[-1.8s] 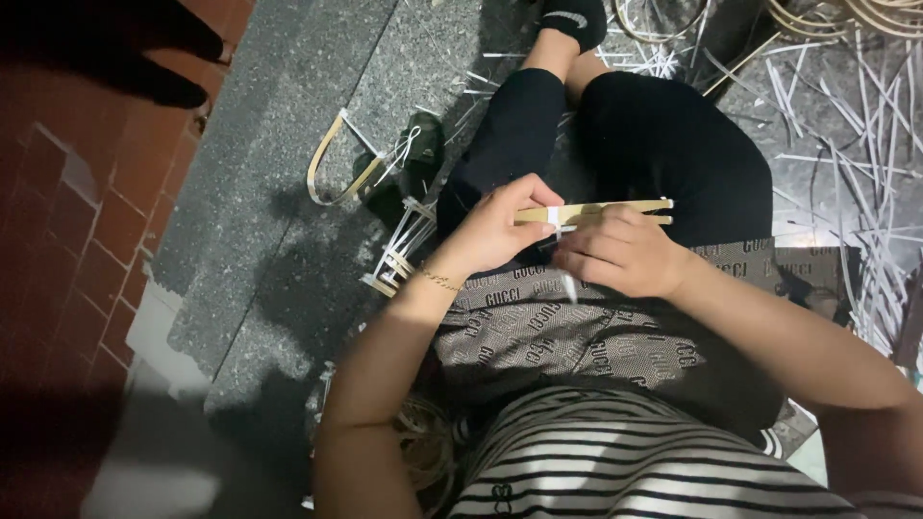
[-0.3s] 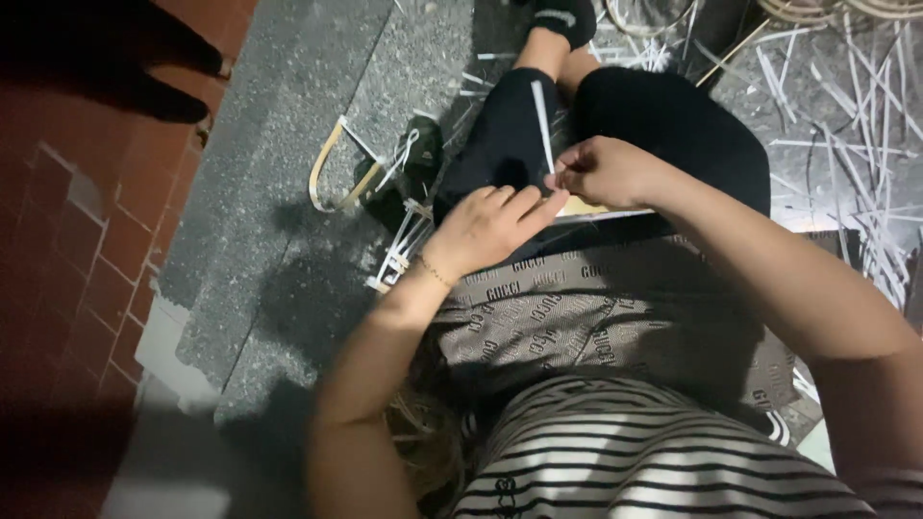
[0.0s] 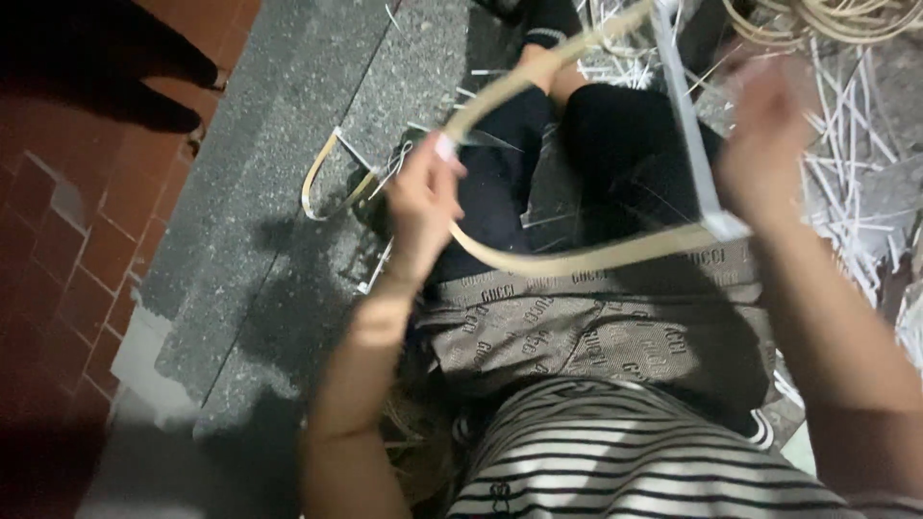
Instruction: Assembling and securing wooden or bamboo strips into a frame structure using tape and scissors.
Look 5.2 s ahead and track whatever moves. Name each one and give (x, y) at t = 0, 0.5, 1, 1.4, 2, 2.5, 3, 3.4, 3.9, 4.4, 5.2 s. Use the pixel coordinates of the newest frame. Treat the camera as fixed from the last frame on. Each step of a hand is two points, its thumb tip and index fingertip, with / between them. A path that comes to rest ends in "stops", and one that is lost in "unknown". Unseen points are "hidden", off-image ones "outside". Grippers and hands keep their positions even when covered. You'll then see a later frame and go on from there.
U-shaped bamboo frame with white bindings: (577, 166) (584, 198) (562, 190) (603, 219) (674, 232) (621, 218) (585, 224) (592, 231) (601, 229) (593, 226) (519, 208)
white binding strip: (444, 146) (559, 230) (611, 232) (582, 232) (595, 223) (587, 244) (619, 219) (605, 226) (588, 238) (602, 234) (603, 238)
left hand: (454, 157)/(458, 138) (526, 234)/(544, 236) (525, 241)/(542, 231) (514, 237)/(540, 229) (546, 249)/(572, 252) (550, 249)/(568, 251) (557, 245)/(576, 249) (561, 243)/(581, 250) (563, 240)/(586, 256) (560, 240)/(583, 249) (566, 249)/(588, 262)
right hand: (732, 85)/(709, 84) (636, 267)/(621, 290) (622, 267)/(617, 270) (629, 266)/(622, 263) (587, 240)/(590, 233) (612, 236)/(617, 229) (604, 242)/(609, 232) (598, 234)/(602, 223) (611, 233)/(617, 219) (602, 237)/(595, 226) (605, 247)/(601, 249)

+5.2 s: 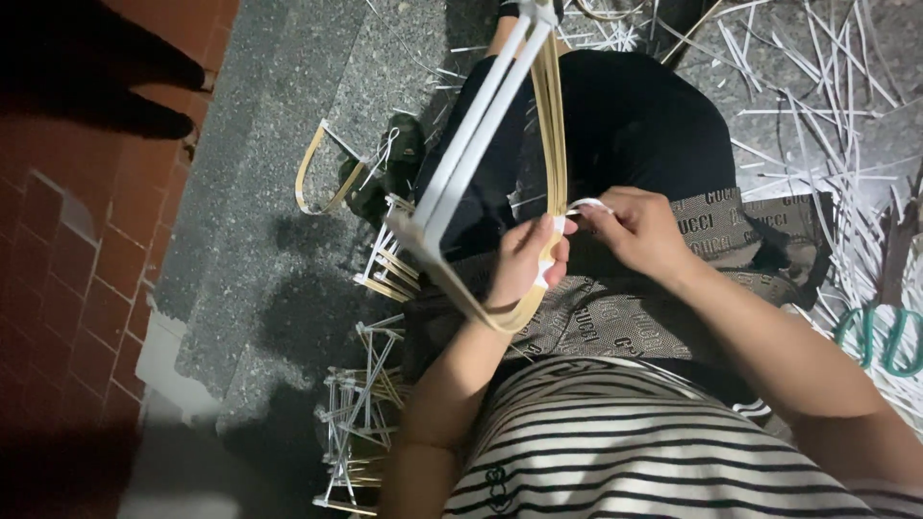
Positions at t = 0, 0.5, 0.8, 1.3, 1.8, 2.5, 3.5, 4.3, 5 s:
U-shaped bamboo frame with white bindings: (498, 180) (515, 170) (580, 187) (585, 184) (522, 151) (519, 146) (518, 145) (529, 121) (531, 136)
white binding strip: (587, 203) (588, 187) (598, 200) (613, 219) (626, 235) (584, 308) (612, 316) hidden hidden
green-handled scissors: (886, 306) (886, 306) (886, 306) (886, 306) (886, 306) (882, 309) (744, 299) (876, 260) (843, 246)
left hand: (548, 218)/(574, 230) (539, 202)/(567, 211) (532, 202)/(569, 206) (543, 211)/(561, 214) (567, 196)/(583, 196) (601, 210)/(608, 205) (619, 210)/(624, 217) (494, 178)/(511, 198) (514, 188)/(499, 138)
right hand: (590, 213)/(587, 216) (569, 253)/(563, 232) (578, 253)/(556, 234) (577, 311)/(570, 302) (714, 291)/(719, 278) (857, 340)/(889, 320) (715, 328)/(746, 279) (818, 272)/(854, 267) (693, 57)/(696, 43)

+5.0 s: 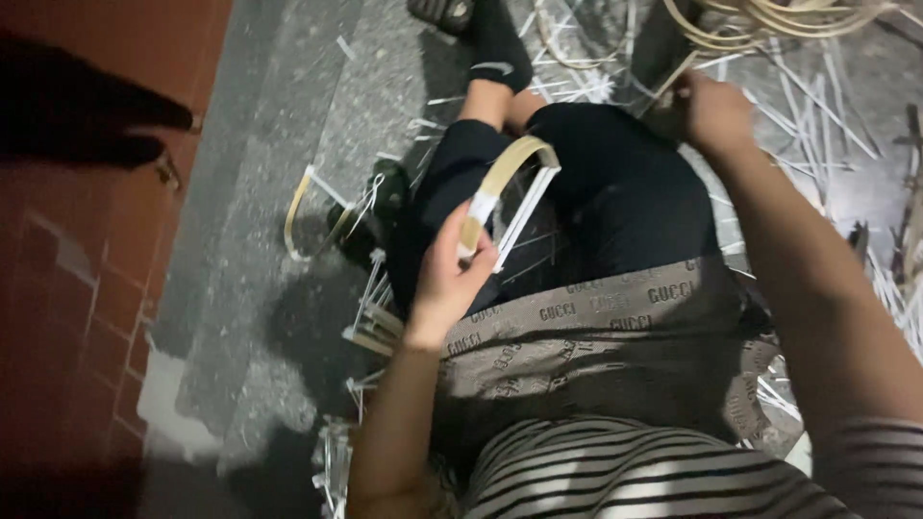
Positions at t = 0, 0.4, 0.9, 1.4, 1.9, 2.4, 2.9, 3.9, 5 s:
U-shaped bamboo frame with white bindings: (508, 199) (511, 201) (521, 246) (533, 247) (534, 262) (520, 260) (547, 269) (551, 271) (537, 276)
green-handled scissors: (804, 335) (740, 346) stops
white binding strip: hidden hidden (557, 163) (593, 176) (555, 382) (620, 360) (514, 202) (511, 170) (552, 191)
left hand: (491, 249)/(476, 201) (475, 210)/(487, 199) (458, 250)/(463, 248) (482, 245)/(486, 254) (503, 277)/(502, 259) (499, 275)/(501, 253) (511, 284)/(515, 260) (524, 295)/(516, 255) (525, 290)/(521, 271)
right hand: (674, 101)/(677, 88) (687, 99)/(701, 93) (574, 147)/(575, 127) (585, 184)/(577, 183) (526, 302)/(539, 304) (527, 288)/(528, 278) (546, 245)/(541, 237) (517, 208)/(533, 218) (538, 236)/(548, 244)

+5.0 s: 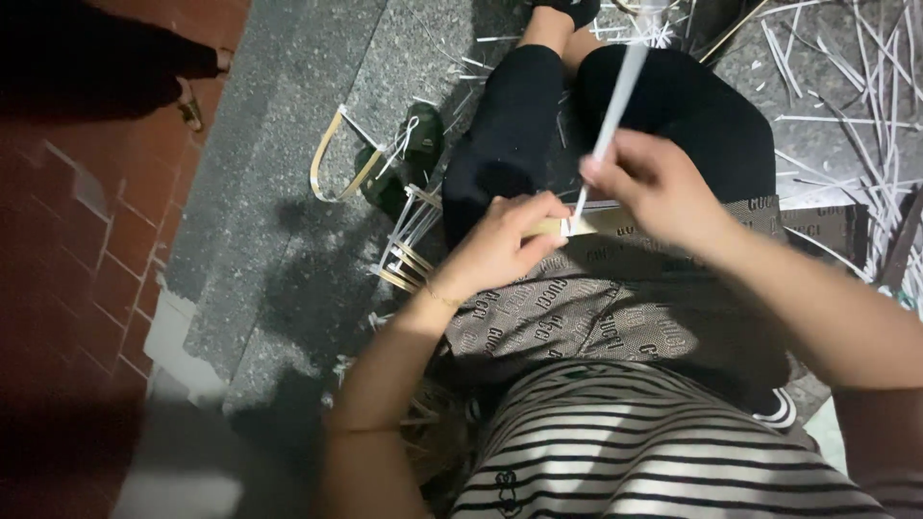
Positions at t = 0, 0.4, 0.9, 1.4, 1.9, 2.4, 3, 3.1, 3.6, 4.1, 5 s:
U-shaped bamboo frame with white bindings: (580, 225) (572, 222) (588, 233) (573, 160) (567, 184) (669, 200) (656, 177) (662, 182) (667, 181) (686, 196) (539, 155)
white binding strip: (606, 133) (585, 183) (601, 158) (461, 75) (547, 204) (564, 189) (568, 194) (562, 202) (562, 194) (559, 203) (607, 227)
left hand: (565, 239)/(563, 219) (554, 238)/(560, 212) (566, 246)/(563, 222) (475, 155)/(482, 131) (503, 207)/(528, 217) (523, 214)/(555, 240) (531, 218)/(556, 226) (535, 218)/(559, 228) (539, 216)/(562, 227) (534, 211)/(555, 217) (576, 209)/(587, 220)
right hand: (586, 181)/(592, 192) (588, 206)/(591, 202) (577, 200)/(588, 202) (757, 45)/(734, 49) (604, 232)/(583, 223) (566, 205)/(568, 197) (565, 214)/(574, 203) (562, 221)/(569, 209) (562, 217)/(568, 206) (543, 261)/(546, 239) (606, 256)/(602, 275)

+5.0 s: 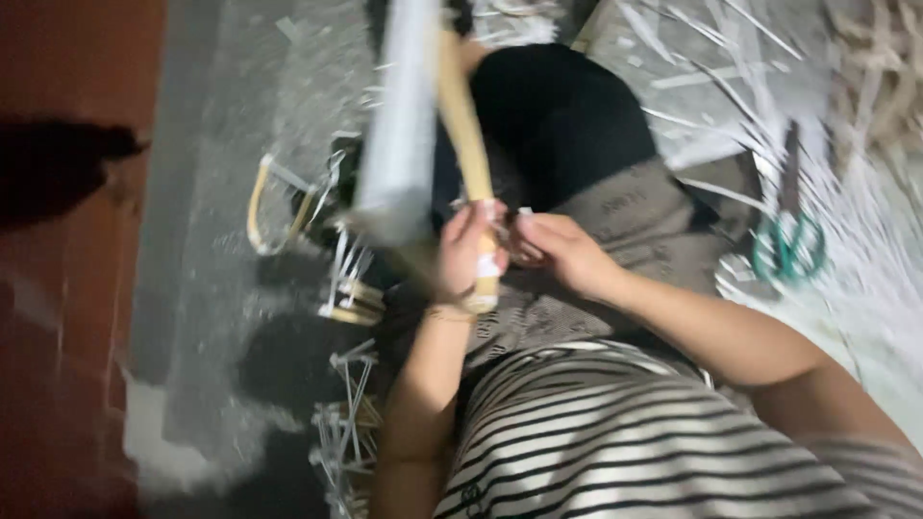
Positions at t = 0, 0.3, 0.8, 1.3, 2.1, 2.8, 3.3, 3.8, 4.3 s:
U-shaped bamboo frame with white bindings: (433, 166) (389, 130) (386, 194) (403, 169) (548, 154) (284, 274) (323, 263) (309, 252) (309, 252)
green-handled scissors: (789, 216) (789, 216) (777, 181) (621, 232) (706, 213) stops
white binding strip: (516, 213) (536, 213) (583, 220) (579, 203) hidden hidden hidden hidden hidden
pair of U-shaped bamboo frames with white crossbars: hidden hidden hidden hidden hidden hidden hidden outside (516, 108)
left hand: (488, 205)/(504, 212) (483, 198)/(505, 196) (503, 185)/(515, 181) (520, 195)/(520, 195) (479, 221)/(470, 203) (270, 321)/(263, 314) (332, 270)/(319, 271) (380, 228)/(369, 218) (505, 170)/(494, 113)
right hand: (523, 240)/(528, 259) (630, 246)/(624, 244) (769, 238)/(804, 191) (616, 286)/(634, 233) (609, 176)/(608, 136) (572, 184)/(570, 130) (582, 61)/(587, 40) outside (620, 129)/(611, 105)

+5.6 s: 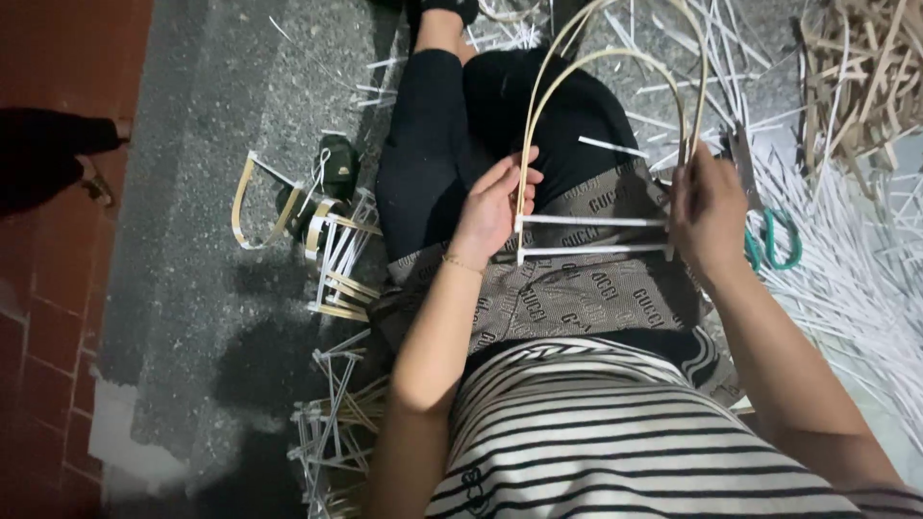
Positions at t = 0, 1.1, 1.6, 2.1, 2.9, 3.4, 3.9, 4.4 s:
pair of U-shaped bamboo frames with white crossbars: (609, 151) (589, 154) (585, 151) (585, 156) (583, 182) (594, 173) (600, 154) (608, 131)
left hand: (513, 168)/(531, 152) (512, 182)/(516, 157) (510, 181)/(512, 153) (510, 181)/(511, 151) (510, 150)/(518, 100) (520, 160)/(533, 115) (513, 158)/(505, 144) (510, 160)/(529, 147)
right hand: (679, 172)/(686, 144) (658, 191)/(670, 154) (660, 191)/(664, 151) (657, 188)/(660, 149) (633, 154)/(637, 152) (633, 144)/(639, 156) (680, 182)/(681, 177) (680, 170)/(680, 168)

